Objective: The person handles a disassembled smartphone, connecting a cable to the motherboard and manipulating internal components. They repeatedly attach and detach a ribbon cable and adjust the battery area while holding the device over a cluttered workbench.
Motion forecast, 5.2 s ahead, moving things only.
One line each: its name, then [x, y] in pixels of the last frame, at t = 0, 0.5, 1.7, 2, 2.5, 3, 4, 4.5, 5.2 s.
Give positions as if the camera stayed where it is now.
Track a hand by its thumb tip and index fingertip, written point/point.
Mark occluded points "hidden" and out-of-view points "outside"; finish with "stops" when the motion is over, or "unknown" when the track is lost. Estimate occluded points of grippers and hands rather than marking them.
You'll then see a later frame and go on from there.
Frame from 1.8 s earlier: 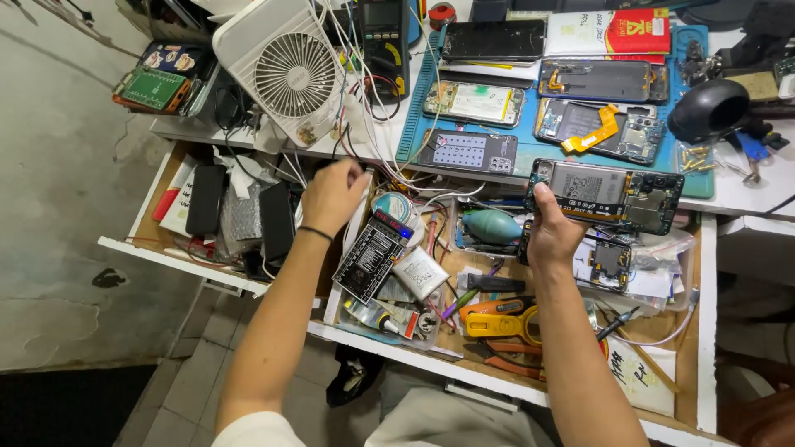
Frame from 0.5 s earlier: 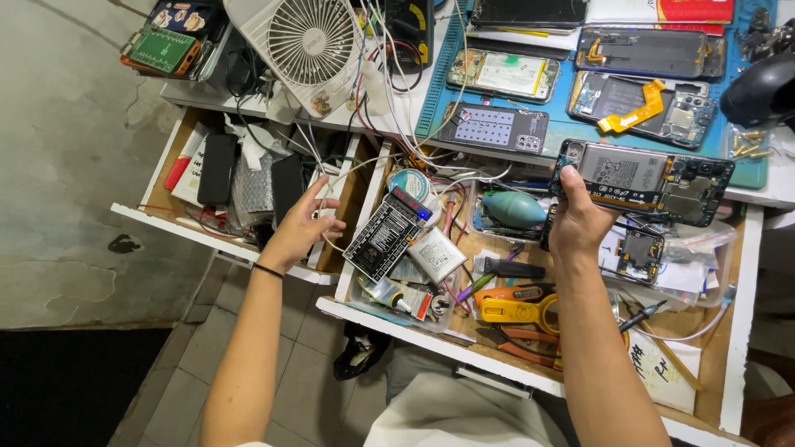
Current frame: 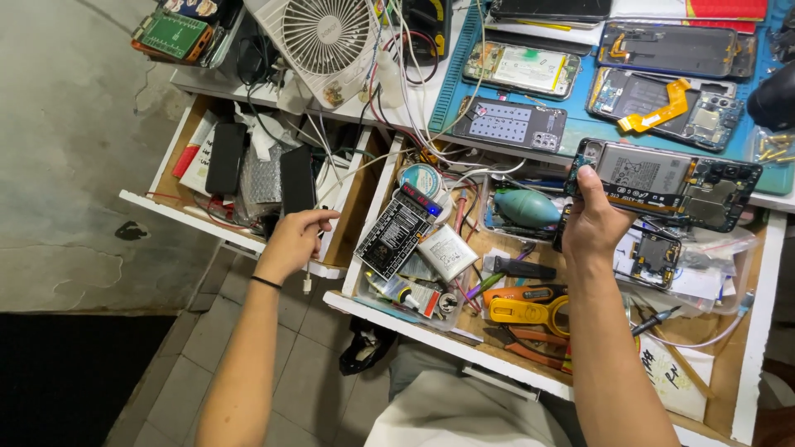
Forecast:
opened smartphone with exposed battery: [663, 185] [654, 183] [642, 183] [624, 185] [624, 187] [630, 180] [633, 171] [644, 172] [678, 184]
white charging cable: [333, 192] [469, 174] [556, 159] [545, 174] [545, 177] [543, 178] [535, 183] [538, 183] [557, 200]
left hand: [315, 225]/[337, 215] [471, 165]/[467, 166] [522, 156]/[549, 158] [540, 175]/[547, 182] [544, 173]/[547, 181] [544, 177]/[545, 183] [538, 181]/[541, 187] [539, 182]/[543, 187] [553, 206]/[556, 204]
right hand: [581, 170]/[617, 157] [578, 172]/[612, 157] [592, 183]/[590, 183] [570, 196]/[574, 184] [565, 203]/[577, 185] [567, 192]/[590, 165] [562, 181]/[572, 173] [576, 186]/[576, 196] [620, 202]/[627, 184]

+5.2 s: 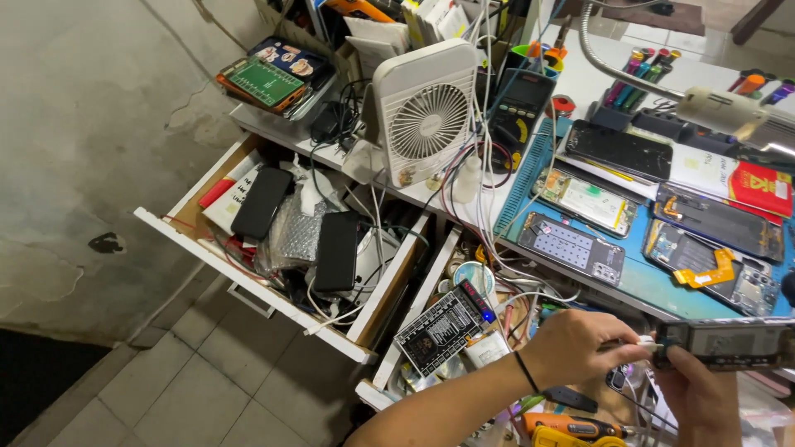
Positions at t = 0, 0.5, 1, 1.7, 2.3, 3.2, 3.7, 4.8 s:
opened smartphone with exposed battery: [729, 345] [714, 355] outside [772, 437] [701, 368] [693, 369] [689, 368] [753, 387]
white charging cable: [643, 345] [664, 354] [514, 341] [504, 324] [495, 322] [498, 325] [499, 326] [462, 252]
left hand: [644, 352]/[637, 347] [643, 354]/[648, 346] [651, 391]/[651, 385] [655, 372]/[657, 362] [652, 358]/[656, 347] [656, 364]/[661, 356] [661, 366]/[666, 359] [482, 195]/[486, 174]
right hand: [669, 347]/[675, 331] [663, 352]/[666, 338] [670, 430]/[677, 408] [663, 382]/[674, 369] [632, 359]/[646, 350] [622, 363]/[637, 352] [625, 361]/[637, 349] [687, 366]/[680, 369]

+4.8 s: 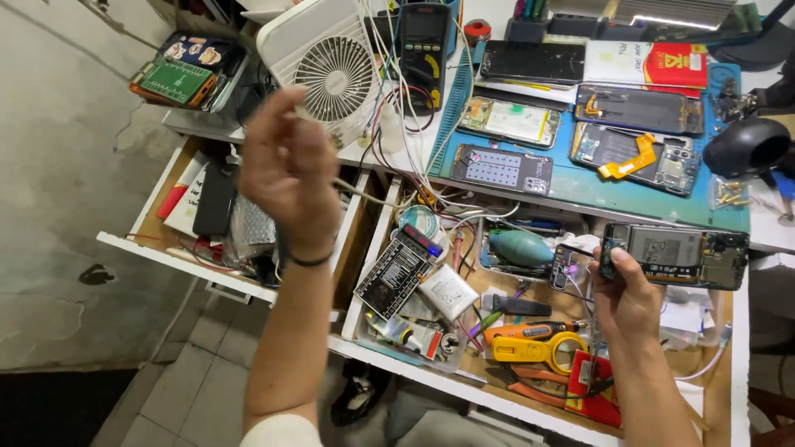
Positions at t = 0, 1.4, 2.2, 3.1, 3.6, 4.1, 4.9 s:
opened smartphone with exposed battery: [674, 256] [594, 245] [595, 239] [583, 245] [578, 248] [580, 246] [572, 249]
white charging cable: [360, 192] [347, 253] stops
left hand: [310, 128]/[307, 107] [594, 254]/[602, 228] [587, 231]/[589, 214] [585, 233]/[580, 222] [575, 236]/[571, 226] [578, 235]/[576, 226] [568, 238]/[564, 231]
right hand: [617, 253]/[612, 257] [559, 281]/[554, 254] [599, 227]/[581, 237] [587, 241]/[568, 234] [585, 242]/[564, 237] [584, 244]/[568, 242] [577, 245]/[557, 241]

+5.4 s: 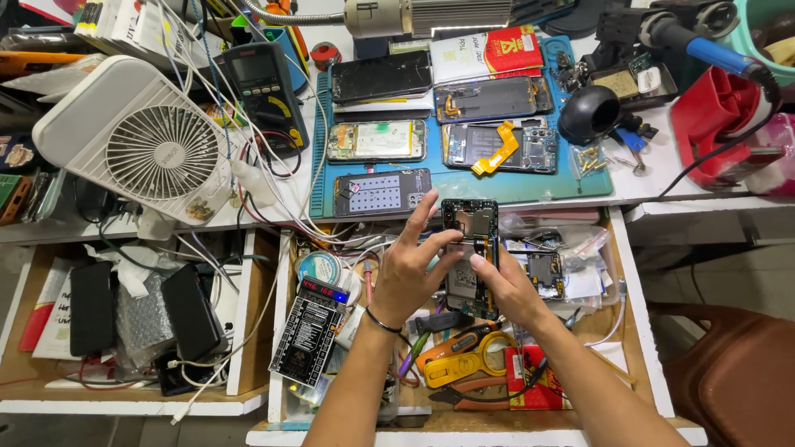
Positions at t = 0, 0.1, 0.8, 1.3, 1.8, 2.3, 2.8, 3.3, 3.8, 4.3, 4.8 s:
left hand: [461, 252]/[459, 240] [462, 251]/[460, 239] [465, 251]/[466, 241] [460, 252]/[459, 240] [466, 255]/[451, 235] [476, 259]/[467, 228] [476, 257]/[476, 239] [473, 261]/[464, 243] [474, 261]/[467, 248] [472, 264]/[465, 249] [469, 262]/[459, 257]
right hand: [471, 254]/[458, 253] [472, 253]/[459, 253] [468, 253]/[464, 265] [469, 258]/[461, 267] [475, 247]/[466, 258] [494, 253]/[475, 238] [480, 256]/[460, 232] [478, 260]/[458, 255] [471, 267]/[460, 264] [469, 269]/[459, 269] [466, 263]/[457, 269]

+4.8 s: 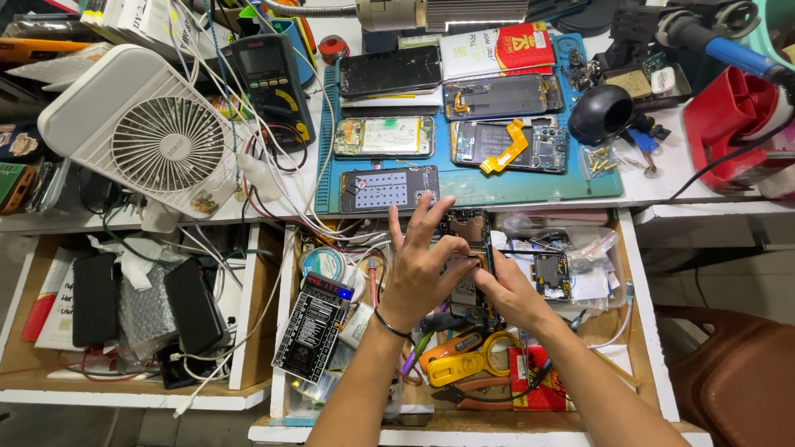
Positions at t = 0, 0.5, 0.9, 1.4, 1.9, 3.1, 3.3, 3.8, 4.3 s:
opened smartphone with exposed battery: [470, 266] [515, 230] [559, 215] [538, 231] [483, 214] [495, 280] [493, 281] stops
left hand: [476, 260]/[465, 255] [455, 239]/[430, 204] [490, 254]/[471, 234] [499, 264]/[498, 263] [447, 234]/[441, 227] [465, 253]/[471, 241] [465, 254]/[470, 244] [461, 250]/[466, 244] [461, 249]/[464, 243]
right hand: [473, 261]/[463, 267] [521, 232]/[502, 212] [527, 240]/[560, 196] [490, 274]/[514, 233] [571, 248]/[518, 232] [489, 257]/[474, 255] [488, 260]/[473, 260] [491, 264]/[478, 265] [490, 266]/[477, 269]

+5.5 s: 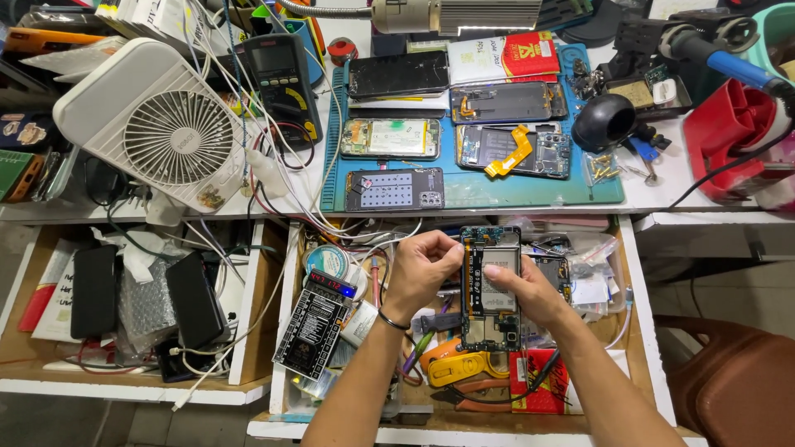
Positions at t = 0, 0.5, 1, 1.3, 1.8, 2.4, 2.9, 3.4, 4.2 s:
opened smartphone with exposed battery: [491, 288] [495, 283] [493, 287] [493, 287] [493, 287] [493, 288] [496, 281] [510, 265] [518, 261]
left hand: [463, 246]/[463, 249] [462, 243]/[463, 219] [460, 244]/[463, 220] [460, 243]/[461, 222] [457, 242]/[463, 222] [458, 245]/[462, 223] [465, 246]/[466, 226] [480, 262]/[484, 243] [483, 274]/[490, 252]
right hand: [493, 271]/[481, 275] [493, 264]/[478, 265] [498, 268]/[483, 271] [491, 267]/[474, 268] [493, 267]/[476, 271] [492, 268]/[477, 272] [492, 261]/[478, 263] [509, 250]/[496, 249] [523, 244]/[513, 242]

